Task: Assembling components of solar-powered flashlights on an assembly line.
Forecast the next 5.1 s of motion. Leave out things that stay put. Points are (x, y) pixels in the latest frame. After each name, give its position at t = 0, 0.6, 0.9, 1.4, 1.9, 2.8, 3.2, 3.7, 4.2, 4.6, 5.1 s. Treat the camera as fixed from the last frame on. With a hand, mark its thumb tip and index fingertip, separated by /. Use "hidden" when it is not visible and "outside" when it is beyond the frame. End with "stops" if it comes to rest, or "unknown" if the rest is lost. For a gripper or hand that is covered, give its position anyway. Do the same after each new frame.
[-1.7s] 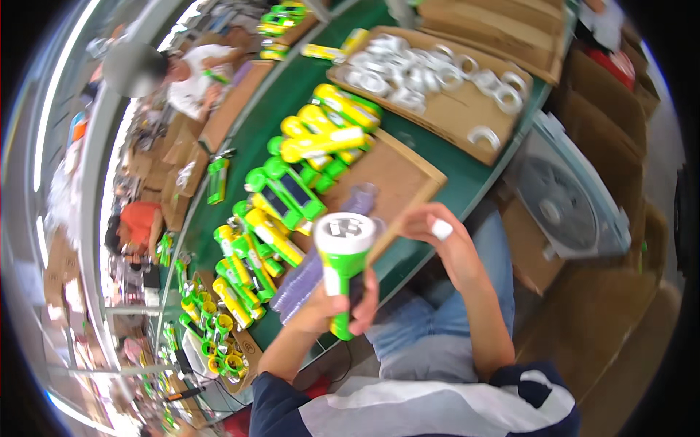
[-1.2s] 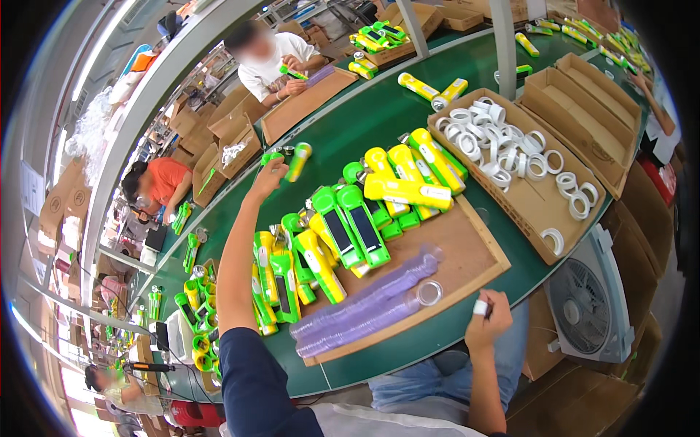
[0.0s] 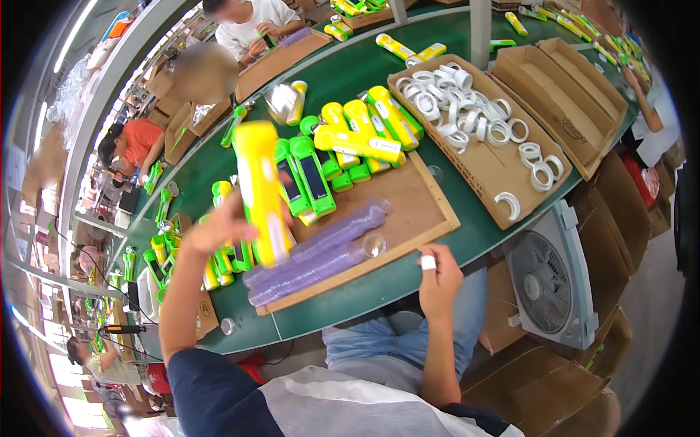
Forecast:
green and yellow solar flashlight: (262, 193) (422, 313) (395, 298) (377, 293) (379, 294) (412, 349) (406, 350) (416, 321) (411, 313) (404, 310) (383, 307)
white plastic ring: (529, 153) (529, 153) (529, 153) (529, 153) (529, 153) (529, 153) (529, 153) (529, 153) (529, 153) (529, 153) (508, 175)
clear plastic lens: hidden hidden hidden hidden hidden hidden (357, 256) (456, 306) (440, 316) (436, 312) (430, 285)
left hand: (263, 234)/(283, 180) (430, 326)/(445, 301) (433, 298)/(443, 279) (423, 294)/(438, 278) (427, 299)/(439, 282) (424, 367)/(442, 350) (423, 363)/(442, 344) (437, 349)/(449, 314) (439, 340)/(445, 303) (437, 335)/(443, 308) (434, 306)/(441, 291)
right hand: (427, 253)/(426, 252) (477, 275)/(474, 258) (467, 292)/(454, 282) (425, 303)/(420, 286) (420, 306)/(423, 291) (409, 258)/(408, 250) (364, 269)/(361, 252) (471, 297)/(471, 289) (441, 306)/(451, 297) (535, 168)/(533, 155) (513, 188)/(517, 178)

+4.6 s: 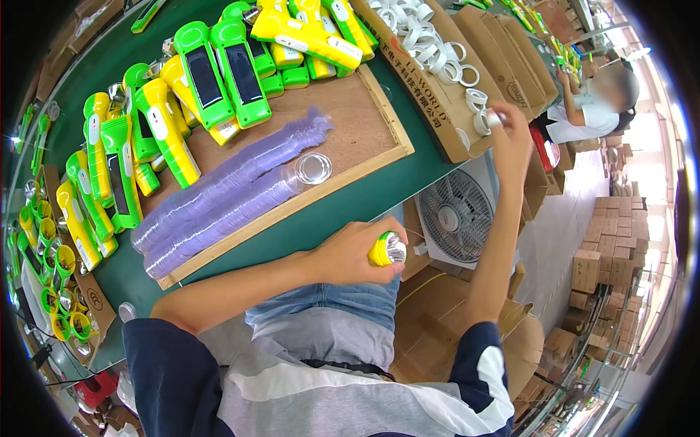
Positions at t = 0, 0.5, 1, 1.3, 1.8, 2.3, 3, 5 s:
green and yellow solar flashlight: (384, 250) (358, 248) (357, 253) (353, 257) (349, 256) (352, 254) (391, 242) (388, 272)
white plastic ring: (477, 98) (478, 117) (388, 220) (389, 229) (379, 230) (383, 223) (418, 221) (423, 250)
clear plastic lens: (396, 248) (386, 218) hidden hidden hidden hidden hidden hidden
left hand: (402, 273)/(403, 243) (398, 242)/(399, 224) (396, 231)/(395, 222) (380, 195)/(387, 238) (360, 183)/(386, 201) (366, 180)/(391, 187) (394, 265)/(390, 228) (375, 311)/(373, 297)
right hand: (498, 118)/(498, 106) (482, 129)/(483, 121) (369, 251)/(379, 201) (363, 245)/(381, 206) (357, 240)/(373, 206) (366, 228)/(383, 201) (420, 219)/(414, 200) (445, 253)/(404, 224)

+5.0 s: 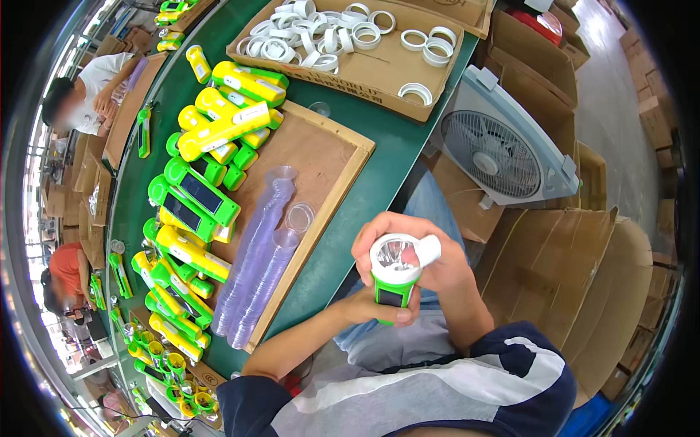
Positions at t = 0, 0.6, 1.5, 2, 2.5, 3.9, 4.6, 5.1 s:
green and yellow solar flashlight: (394, 282) (392, 282) (410, 307) (408, 270) (408, 277) (396, 256) (409, 271) (308, 269)
white plastic ring: (396, 258) (401, 258) (439, 280) (424, 228) (424, 238) (402, 218) (434, 255) (302, 215)
left hand: (415, 314)/(414, 299) (406, 319)/(409, 310) (408, 321)/(411, 333) (420, 286)/(425, 281) (404, 312)/(413, 300) (406, 273)/(411, 256) (420, 299)/(421, 277) (305, 284)/(330, 282)
right hand: (415, 253)/(362, 243) (415, 229)/(364, 241) (442, 287)/(402, 298) (443, 188)/(392, 212) (449, 263)/(388, 213) (417, 202)/(389, 183) (454, 306)/(428, 240) (393, 208)/(361, 172)

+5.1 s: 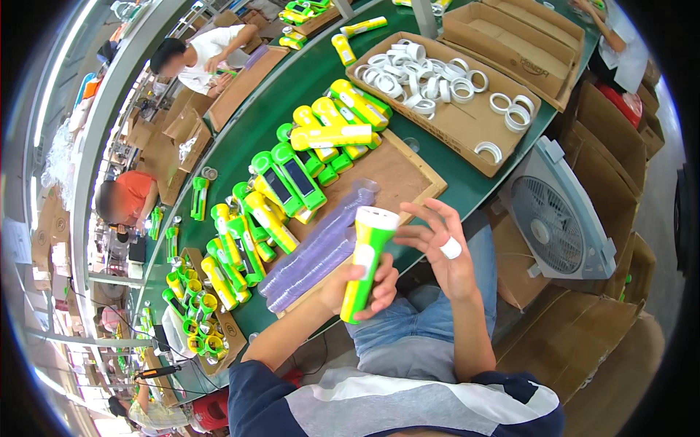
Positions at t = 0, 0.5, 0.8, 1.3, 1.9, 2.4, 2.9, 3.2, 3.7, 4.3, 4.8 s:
green and yellow solar flashlight: (364, 265) (224, 155) (345, 66) (345, 66) (345, 66) (345, 66) (345, 66) (345, 66) (345, 66) (345, 66) hidden
green and yellow solar flashlight: (199, 198) (199, 198) (199, 198) (202, 184) (201, 172) (411, 274) (406, 291) (414, 294) (424, 297) (467, 298) (469, 293)
white plastic ring: (377, 219) (217, 130) (228, 132) (228, 132) hidden hidden hidden hidden hidden hidden hidden
clear plastic lens: hidden hidden hidden hidden hidden hidden hidden hidden hidden (375, 192) (457, 258)
left hand: (361, 266)/(379, 276) (222, 150)/(226, 144) (205, 151)/(211, 143) (215, 202)/(202, 196) (198, 187)/(221, 169) (410, 268)/(434, 255) (406, 275)/(428, 256) (401, 269)/(430, 254) (417, 273)/(434, 259) (436, 315)/(446, 287) (445, 298)/(440, 263)
right hand: (445, 233)/(431, 201) (419, 235)/(419, 235) (428, 236)/(428, 235) (431, 247)/(431, 245) (418, 241)/(418, 239) (453, 232)/(453, 222) (414, 272)/(415, 262) (417, 281)/(415, 266) (419, 270)/(422, 268) (389, 199)/(380, 184) (458, 258)/(459, 235)

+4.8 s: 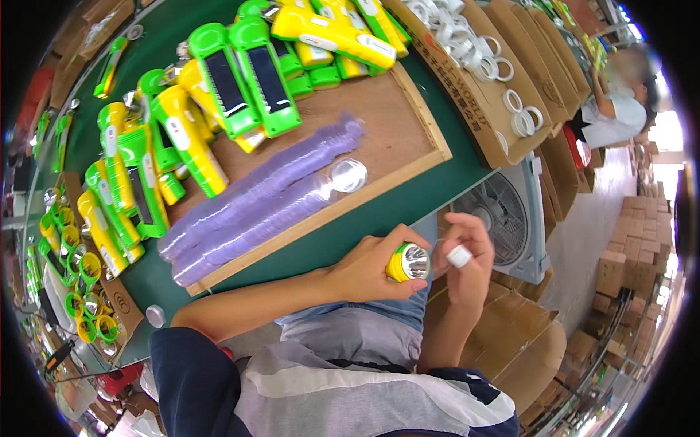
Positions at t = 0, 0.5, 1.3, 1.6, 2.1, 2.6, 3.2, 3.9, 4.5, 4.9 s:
green and yellow solar flashlight: (406, 263) (402, 261) (405, 261) (404, 256) (380, 264) (379, 265) (403, 242) (400, 296) (398, 291) (399, 279)
white plastic ring: (523, 122) (523, 122) (515, 122) (515, 106) (415, 238) (400, 231) (433, 205) (442, 236) (448, 263) (438, 247)
clear plastic lens: (446, 243) (414, 258) (416, 260) (414, 255) hidden hidden hidden hidden hidden hidden
left hand: (423, 285)/(423, 243) (420, 286)/(421, 241) (421, 284)/(426, 254) (420, 279)/(425, 249) (416, 257)/(421, 239) (401, 237)/(412, 217) (416, 262)/(418, 240) (419, 310)/(422, 296) (421, 296)/(414, 294) (418, 288)/(407, 285)
right hand: (450, 244)/(451, 217) (417, 245)/(419, 225) (525, 126)/(523, 111) (518, 117)/(522, 97) (435, 257)/(408, 226) (390, 269)/(392, 227) (423, 230)/(438, 200) (461, 296)/(419, 269) (474, 269)/(419, 255) (433, 230)/(404, 238)

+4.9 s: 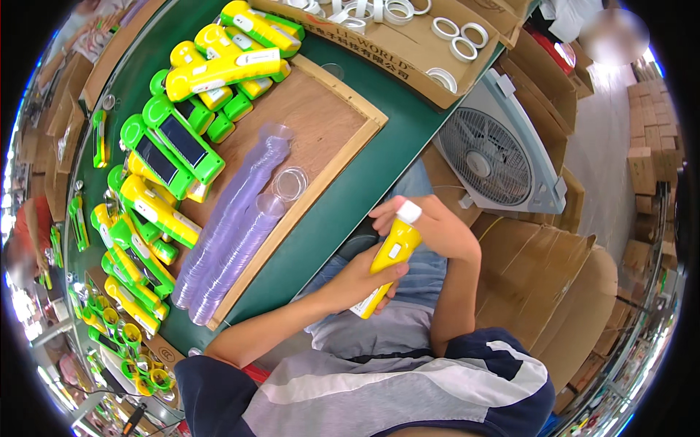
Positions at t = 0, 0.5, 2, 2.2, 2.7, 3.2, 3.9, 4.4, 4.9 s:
green and yellow solar flashlight: (387, 262) (376, 243) (390, 252) (381, 267) (381, 266) (375, 261) (380, 285) (377, 304) (346, 295)
white plastic ring: (403, 222) (390, 206) (420, 219) (416, 226) (406, 243) hidden hidden (424, 281) hidden
left hand: (411, 266)/(403, 265) (394, 276)/(392, 251) (390, 294)/(398, 267) (389, 295)/(394, 272) (391, 284)/(387, 258) (393, 280)/(392, 270) (385, 294)/(404, 299) (376, 311)/(395, 311) (360, 309)/(352, 298)
right hand: (399, 203)/(380, 219) (386, 231)/(369, 184) (417, 207)/(388, 208) (388, 230)/(378, 228) (390, 213)/(378, 221) (381, 222)/(371, 230) (414, 260)/(394, 260) (412, 287)/(388, 280) (377, 278)/(365, 281)

